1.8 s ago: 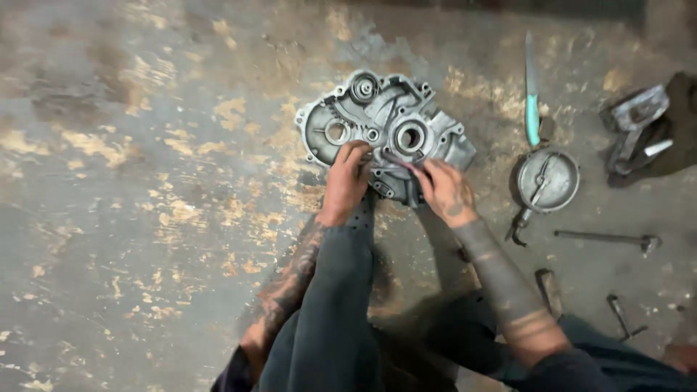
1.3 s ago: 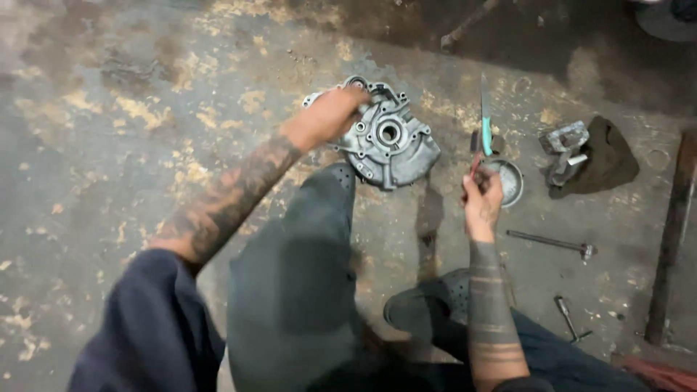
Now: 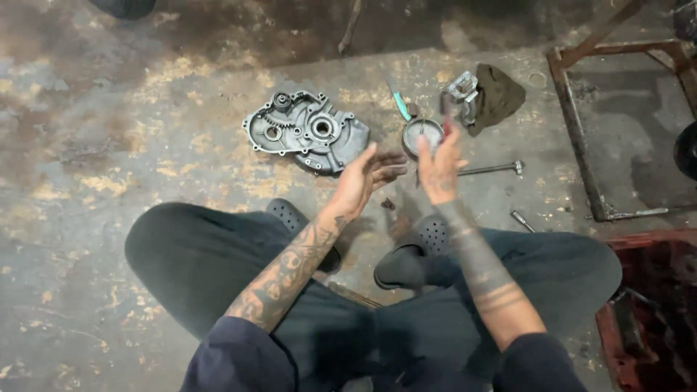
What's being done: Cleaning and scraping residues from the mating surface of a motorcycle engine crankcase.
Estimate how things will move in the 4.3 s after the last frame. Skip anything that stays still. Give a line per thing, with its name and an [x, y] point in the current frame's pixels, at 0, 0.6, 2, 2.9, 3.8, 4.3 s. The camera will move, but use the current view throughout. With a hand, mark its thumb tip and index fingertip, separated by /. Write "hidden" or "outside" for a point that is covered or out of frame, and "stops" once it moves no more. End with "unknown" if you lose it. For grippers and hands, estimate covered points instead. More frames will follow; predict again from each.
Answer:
silver metal engine crankcase half: [307, 132] [307, 132] [301, 130] [296, 136] [304, 148] [315, 171]
small red-handled wire brush: [446, 122] [390, 141] [365, 188] [352, 157] [408, 202] [401, 196]
left hand: [371, 140]/[398, 149] [378, 164]/[396, 176] [328, 176]/[321, 140] [329, 181]/[320, 147] [281, 164]/[278, 162] [302, 198]/[302, 197]
right hand: [418, 133]/[444, 121] [371, 151]/[401, 137] [367, 198]/[368, 187] [365, 160]/[363, 157] [408, 215]/[413, 200] [401, 212]/[405, 195]

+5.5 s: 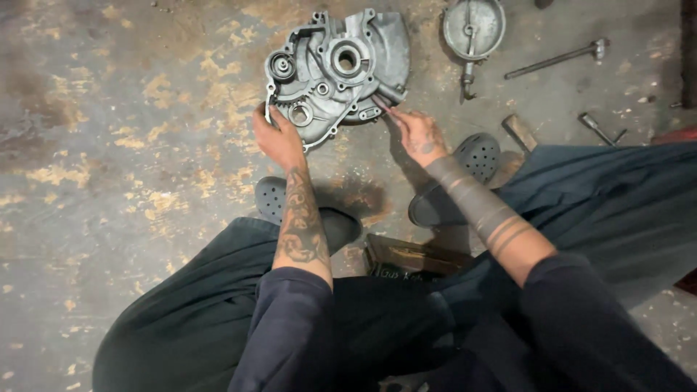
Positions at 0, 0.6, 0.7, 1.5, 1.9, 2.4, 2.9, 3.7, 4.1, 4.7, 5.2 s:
left hand: [272, 106]/[267, 102] [299, 118]/[266, 93] [297, 115]/[253, 96] [344, 118]/[351, 88] stops
right hand: [404, 122]/[394, 112] [399, 116]/[394, 110] [409, 116]/[405, 112] [409, 122]/[401, 112] [404, 123]/[399, 116] [400, 127]/[393, 122] [399, 127]/[394, 125] [405, 126]/[396, 119] [395, 126]/[392, 128] [398, 126]/[389, 119] [394, 122]/[380, 105]

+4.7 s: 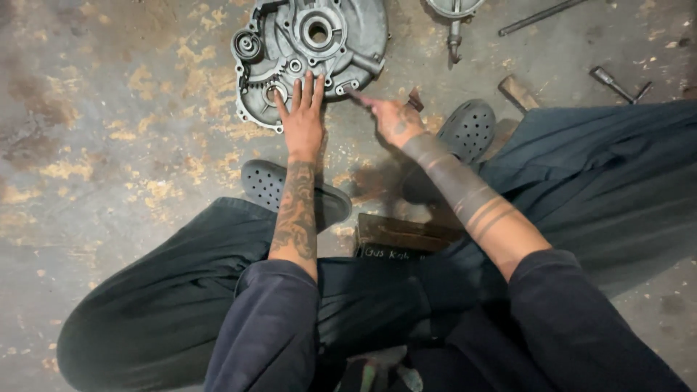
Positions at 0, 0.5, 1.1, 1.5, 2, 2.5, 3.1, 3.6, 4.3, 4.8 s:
silver metal engine crankcase half: [308, 53] [308, 52] [301, 57] [303, 57] [301, 61] [307, 53] [301, 47] [298, 42] [296, 49] [293, 48]
small red-handled wire brush: [367, 100] [360, 97] [370, 96] [377, 103] [371, 104] [412, 92] [385, 44] [386, 39] [368, 10] outside
left hand: [316, 109]/[321, 74] [317, 107]/[320, 73] [310, 112]/[317, 75] [312, 112]/[317, 76] [310, 115]/[317, 79] [322, 120]/[321, 81] [354, 72]/[339, 34] [352, 71]/[338, 31] [351, 75]/[339, 34] [344, 72]/[337, 27]
right hand: [376, 110]/[367, 102] [371, 106]/[355, 88] [382, 106]/[370, 95] [390, 104]/[390, 103] [384, 99]/[391, 96] [415, 96]/[422, 101] [391, 67]/[387, 38] [391, 61]/[386, 38] [384, 33]/[370, 12] [372, 6]/outside

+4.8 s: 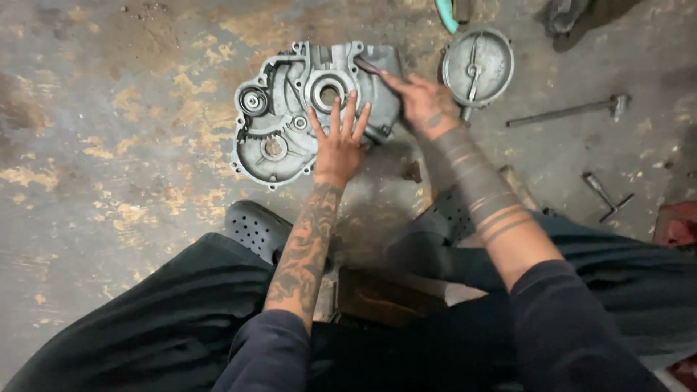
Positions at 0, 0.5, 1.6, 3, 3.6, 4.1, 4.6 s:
silver metal engine crankcase half: [316, 109] [318, 113] [316, 113] [318, 105] [301, 106] [304, 99] [309, 104]
small red-handled wire brush: [381, 74] [386, 63] [389, 50] [341, 111] [326, 78] [303, 135] [296, 153]
left hand: [363, 144]/[367, 102] [371, 149]/[367, 105] [371, 147]/[367, 104] [309, 147]/[283, 121] [305, 146]/[281, 124] [291, 152]/[259, 132] [258, 146]/[259, 138]
right hand: [407, 93]/[382, 73] [413, 55]/[391, 50] [412, 60]/[403, 45] [364, 124]/[351, 112] [350, 87]/[338, 77] [322, 132]/[310, 124] [310, 153]/[301, 149]

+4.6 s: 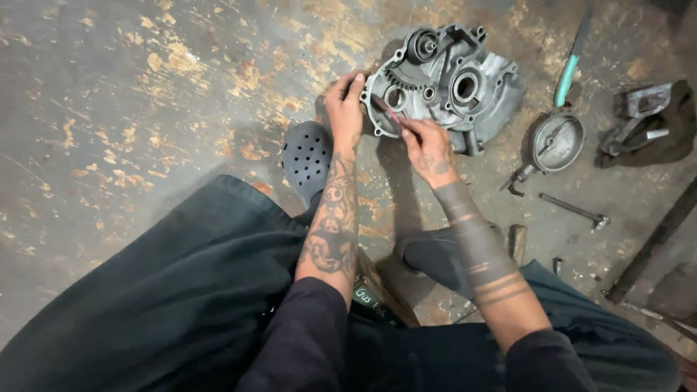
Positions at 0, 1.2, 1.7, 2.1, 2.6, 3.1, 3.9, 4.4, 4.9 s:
small red-handled wire brush: [394, 117] [403, 109] [412, 131] [420, 134] [440, 141] [427, 143] [519, 147] [504, 133] [472, 133]
left hand: [360, 79]/[363, 71] [356, 82]/[362, 78] [357, 77]/[370, 73] [356, 77]/[369, 74] [357, 79]/[371, 75] [357, 82]/[370, 75] [394, 78]/[386, 56] [423, 129]/[432, 105] [424, 128]/[432, 106]
right hand: [410, 129]/[402, 118] [419, 121]/[409, 108] [448, 156]/[435, 128] [455, 157]/[444, 134] [451, 155]/[441, 143] [450, 160]/[447, 144] [532, 149]/[527, 140] [520, 148]/[515, 137] [489, 147]/[487, 134]

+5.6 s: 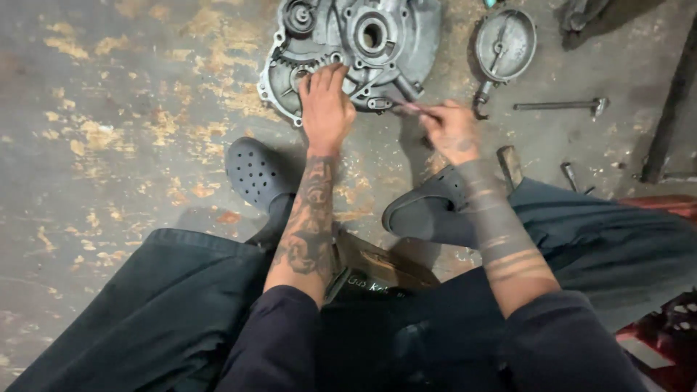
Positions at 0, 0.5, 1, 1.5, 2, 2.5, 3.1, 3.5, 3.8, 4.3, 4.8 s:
silver metal engine crankcase half: [350, 51] [384, 65] [378, 66] [378, 66] [378, 66] [317, 7] [327, 6] outside [445, 13] [529, 172] [485, 132]
small red-handled wire brush: [412, 108] [412, 138] [457, 104] [506, 74] [511, 88] [502, 81] [491, 78] [491, 73] [504, 77] [604, 100] [511, 109]
left hand: [342, 95]/[347, 66] [347, 100]/[355, 76] [408, 98]/[400, 77] [446, 107]/[452, 130] [467, 97]/[473, 123] [223, 18]/[194, 29] [258, 19]/outside outside outside [451, 128]/[473, 106] [382, 147]/[436, 88]
right hand: [428, 117]/[424, 107] [422, 147]/[419, 141] [441, 116]/[453, 103] [470, 87]/[505, 75] [480, 95]/[515, 79] [464, 83]/[505, 78] [455, 85]/[493, 75] [455, 91]/[493, 73] [471, 92]/[504, 75] [596, 146]/[594, 114] [529, 129]/[515, 123]

